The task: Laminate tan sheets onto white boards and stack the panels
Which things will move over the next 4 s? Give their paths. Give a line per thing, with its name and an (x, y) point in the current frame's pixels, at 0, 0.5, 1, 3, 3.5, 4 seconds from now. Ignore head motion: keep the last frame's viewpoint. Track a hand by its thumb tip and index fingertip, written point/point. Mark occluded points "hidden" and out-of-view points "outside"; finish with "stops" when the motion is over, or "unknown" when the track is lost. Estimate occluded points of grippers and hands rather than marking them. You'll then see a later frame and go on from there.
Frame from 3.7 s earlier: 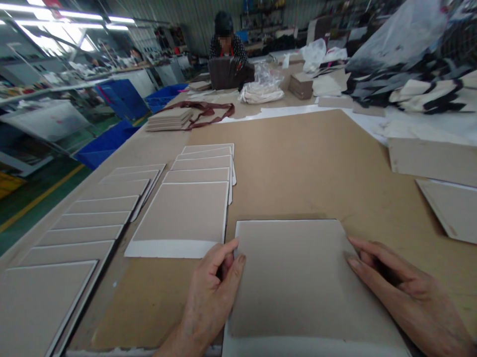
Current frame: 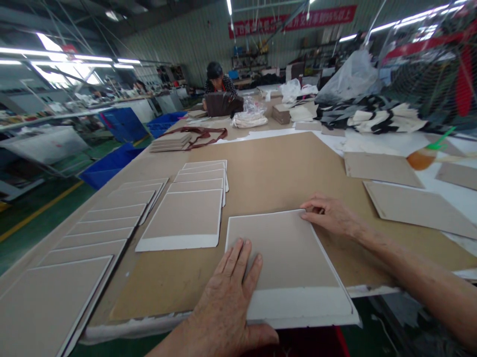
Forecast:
tan sheet on white board: (283, 263) (285, 264) (276, 274) (177, 230) stops
tan sheet: (380, 169) (380, 169) (380, 169) (364, 162) (369, 156) (395, 125)
left hand: (282, 338)/(260, 259) (276, 346)/(262, 260) (209, 279)/(218, 250) unknown
right hand: (303, 215)/(301, 214) (300, 210)/(300, 205) (320, 220)/(312, 208) (373, 175)/(373, 168) (370, 171)/(373, 168) (440, 140)/(418, 156)

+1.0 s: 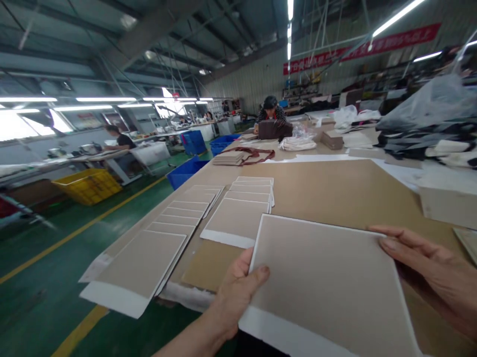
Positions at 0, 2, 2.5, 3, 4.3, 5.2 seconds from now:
tan sheet on white board: (328, 283) (232, 227) stops
tan sheet: (451, 206) (456, 202) (465, 195) outside (338, 301) (326, 279)
right hand: (381, 247)/(370, 237) (472, 221)/(473, 213) (465, 215)/(472, 212) outside (406, 308)/(394, 282) (368, 271)/(364, 258)

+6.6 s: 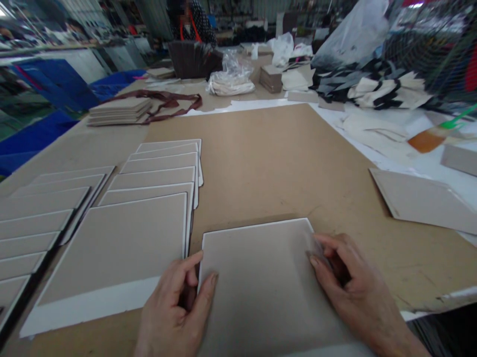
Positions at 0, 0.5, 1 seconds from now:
tan sheet: (265, 286) (270, 295) (278, 296)
left hand: (212, 276)/(205, 256) outside/(252, 288) outside/(245, 286)
right hand: (317, 256)/(312, 240) (302, 353)/(277, 279) (311, 232)/(302, 225)

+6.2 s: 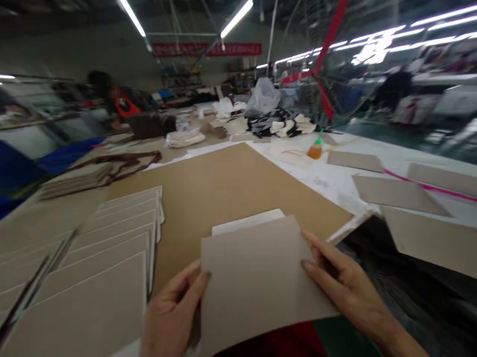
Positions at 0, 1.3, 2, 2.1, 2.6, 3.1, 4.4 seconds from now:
tan sheet: (259, 280) (258, 254) (256, 253) (254, 252) (254, 247) (255, 249) (264, 255)
left hand: (203, 273)/(201, 263) (216, 252)/(216, 240) (217, 251)/(216, 239) (217, 252)/(215, 239) (218, 254)/(216, 238) (219, 253)/(216, 240) (256, 313)/(240, 259)
right hand: (305, 260)/(298, 233) (287, 236)/(289, 226) (287, 234)/(286, 225) (287, 233)/(285, 225) (285, 230)/(282, 225) (285, 229)/(284, 226) (278, 215)/(276, 214)

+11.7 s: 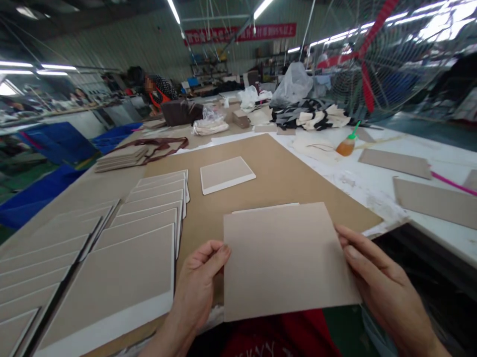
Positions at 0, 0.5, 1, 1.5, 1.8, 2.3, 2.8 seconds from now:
tan sheet: (287, 260) (284, 264) (274, 242) (274, 240) (272, 239) stops
left hand: (231, 246)/(226, 257) (235, 249)/(234, 241) (237, 234)/(236, 230) (237, 232)/(234, 226) (238, 236)/(234, 225) (238, 238)/(234, 224) (244, 248)/(256, 234)
right hand: (349, 244)/(338, 228) (325, 252)/(320, 236) (305, 223)/(303, 217) (302, 222)/(301, 216) (301, 222)/(300, 216) (301, 220)/(298, 215) (283, 252)/(270, 235)

